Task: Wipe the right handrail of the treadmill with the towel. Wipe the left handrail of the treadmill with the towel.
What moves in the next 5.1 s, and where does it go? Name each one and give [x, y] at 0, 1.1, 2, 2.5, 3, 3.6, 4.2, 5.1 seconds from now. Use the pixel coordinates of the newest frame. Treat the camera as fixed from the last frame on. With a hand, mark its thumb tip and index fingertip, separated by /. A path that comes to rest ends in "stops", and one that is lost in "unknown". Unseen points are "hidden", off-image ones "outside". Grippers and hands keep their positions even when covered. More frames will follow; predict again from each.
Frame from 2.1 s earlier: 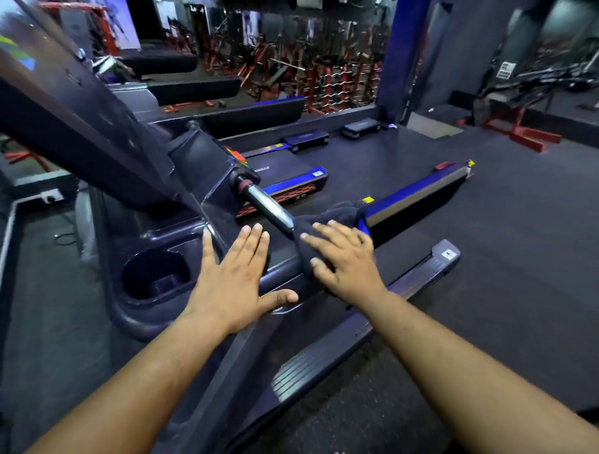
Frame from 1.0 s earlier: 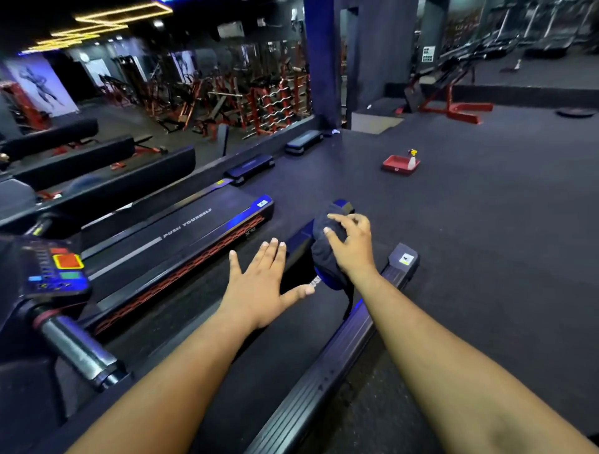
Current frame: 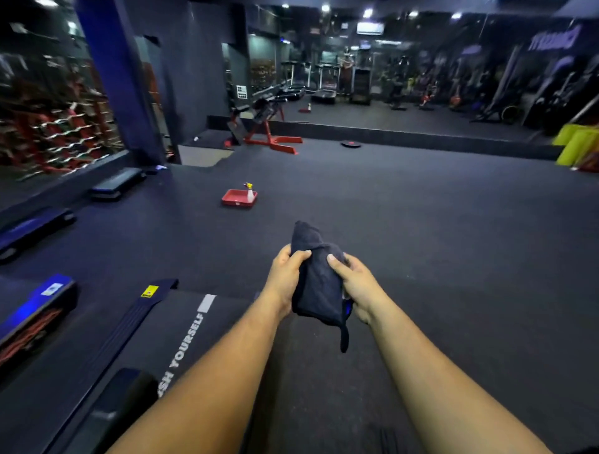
dark gray towel: [317, 276] [167, 219] outside [52, 322] outside outside outside outside
left hand: [311, 253]/[312, 248] [147, 212]/[144, 214] outside [36, 324]/[26, 334] outside outside outside outside
right hand: [330, 255]/[330, 253] [167, 207]/[163, 199] outside [51, 318]/outside outside outside unknown

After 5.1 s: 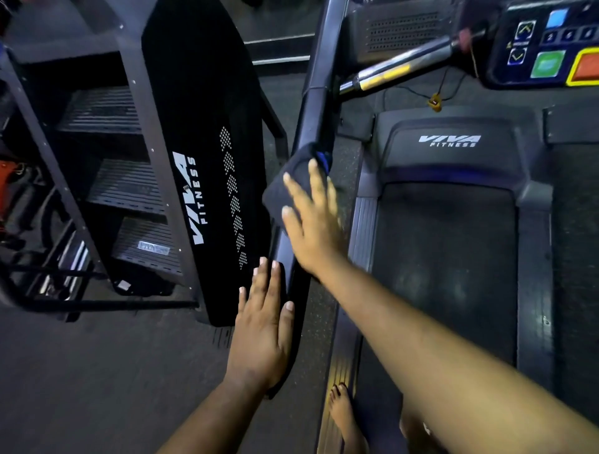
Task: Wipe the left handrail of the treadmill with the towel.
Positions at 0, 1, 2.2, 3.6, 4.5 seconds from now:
dark gray towel: [298, 187] [281, 241] [310, 259] [323, 200] [275, 374]
left hand: [286, 302]/[275, 263] [264, 304]/[234, 266] [289, 227]/[266, 195] [305, 183]/[282, 162] [273, 373]/[278, 376]
right hand: [284, 205]/[286, 173] [275, 256]/[270, 229] [298, 274]/[310, 243] [322, 197]/[330, 186] [286, 380]/[268, 343]

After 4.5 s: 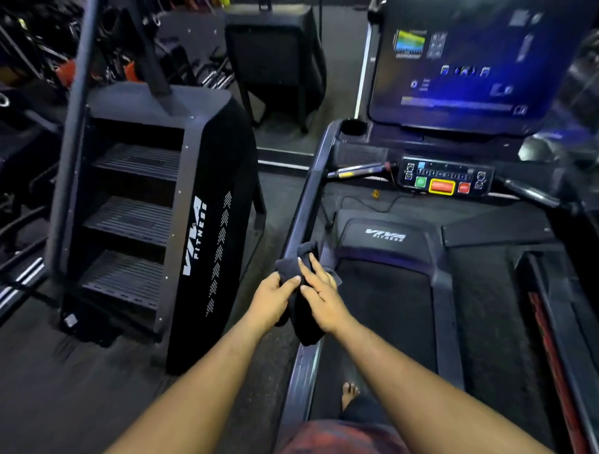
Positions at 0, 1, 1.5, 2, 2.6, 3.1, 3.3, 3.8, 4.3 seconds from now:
dark gray towel: [299, 277] [351, 169] [344, 174] [346, 176] [351, 170] [352, 171] [354, 171] [354, 165] [428, 143]
left hand: [298, 277]/[301, 279] [339, 161]/[329, 163] [326, 162]/[325, 150] [327, 164]/[325, 152] [327, 164]/[325, 152] [327, 163]/[325, 152] [327, 162]/[325, 152] [339, 158]/[329, 151] [427, 134]/[428, 132]
right hand: [304, 282]/[300, 257] [355, 159]/[372, 147] [333, 169]/[338, 169] [334, 163]/[346, 168] [341, 180]/[355, 168] [343, 180]/[357, 169] [339, 169]/[353, 168] [361, 173]/[344, 165] [424, 164]/[421, 140]

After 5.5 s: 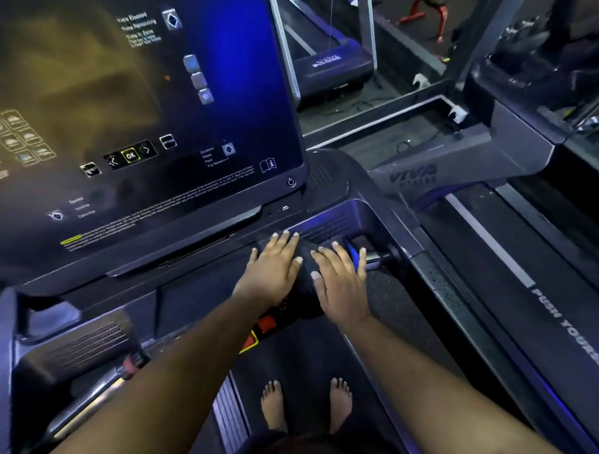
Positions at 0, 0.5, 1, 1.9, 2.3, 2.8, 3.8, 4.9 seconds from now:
dark gray towel: [314, 276] [328, 263] [336, 274] [348, 269] [347, 260] [341, 269] [335, 268] [462, 446]
left hand: [298, 257]/[294, 232] [297, 256]/[295, 232] [297, 257]/[295, 234] [301, 257]/[301, 234] [302, 258]/[301, 234] [301, 257]/[302, 235] [300, 256]/[300, 233] [460, 434]/[468, 426]
right hand: [315, 270]/[316, 259] [309, 273]/[313, 264] [310, 262]/[330, 262] [340, 247]/[344, 257] [337, 256]/[367, 246] [332, 247]/[341, 258] [308, 291]/[326, 263] outside/[460, 436]

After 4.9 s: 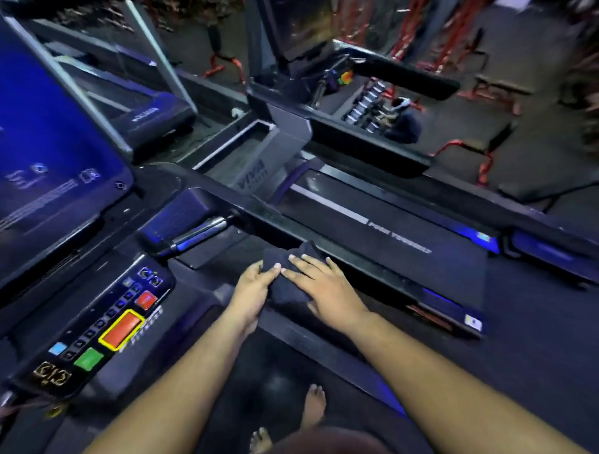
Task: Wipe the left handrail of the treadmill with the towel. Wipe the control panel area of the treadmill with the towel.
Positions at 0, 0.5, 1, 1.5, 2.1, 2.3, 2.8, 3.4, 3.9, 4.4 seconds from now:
dark gray towel: [292, 276] [488, 343] outside outside outside outside outside outside outside outside
left hand: [284, 267]/[291, 265] [476, 321]/[485, 315] outside outside outside outside outside outside outside outside
right hand: [309, 304]/[288, 271] [499, 356]/[508, 331] outside outside outside outside outside outside outside outside

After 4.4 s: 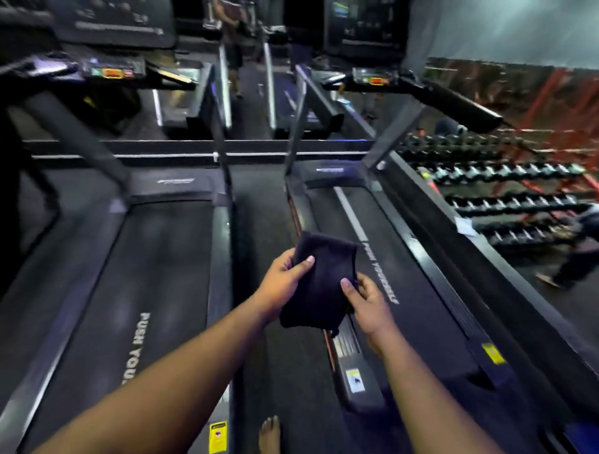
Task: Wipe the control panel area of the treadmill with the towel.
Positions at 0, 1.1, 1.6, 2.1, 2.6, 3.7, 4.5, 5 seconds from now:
dark gray towel: [319, 282] [224, 124] [198, 104] [196, 100] [212, 119] [204, 105] [198, 101] [205, 87]
left hand: [311, 259]/[312, 259] [211, 114]/[202, 121] [189, 92]/[175, 94] [193, 93]/[176, 88] [195, 96]/[182, 93] [189, 91]/[173, 87] [206, 94]/[190, 93] [214, 95]/[198, 87]
right hand: [339, 280]/[344, 272] [232, 116]/[239, 113] [193, 100]/[190, 96] [198, 99]/[195, 93] [211, 109]/[208, 115] [200, 107]/[206, 101] [196, 95]/[197, 90] [198, 85]/[200, 77]

